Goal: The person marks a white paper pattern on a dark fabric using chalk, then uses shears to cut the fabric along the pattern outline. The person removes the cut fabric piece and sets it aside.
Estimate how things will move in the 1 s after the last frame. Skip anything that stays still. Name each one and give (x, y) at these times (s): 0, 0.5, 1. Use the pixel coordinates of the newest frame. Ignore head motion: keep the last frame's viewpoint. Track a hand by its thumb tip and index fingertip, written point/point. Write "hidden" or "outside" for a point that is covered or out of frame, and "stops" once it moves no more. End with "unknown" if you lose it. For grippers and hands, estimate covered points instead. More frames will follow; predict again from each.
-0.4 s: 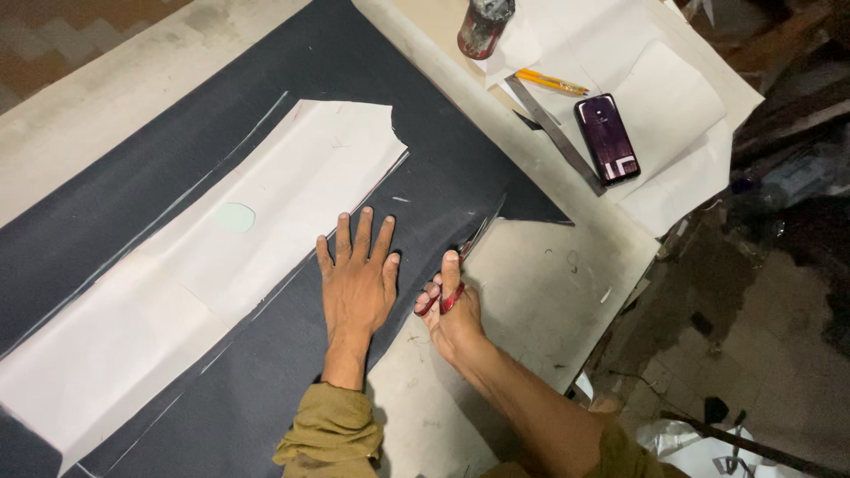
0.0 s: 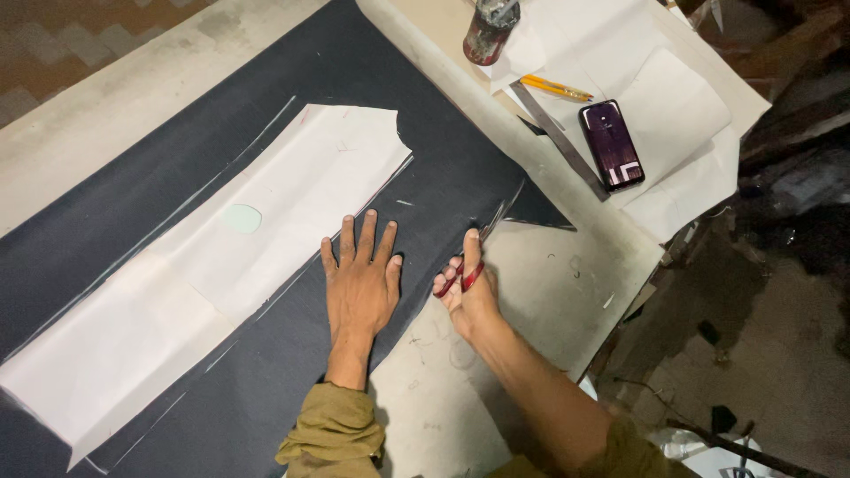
red-handled shears: (479, 243) (485, 237) (507, 235)
right hand: (474, 233)/(461, 265) (479, 226)/(468, 252) (506, 235)/(499, 261)

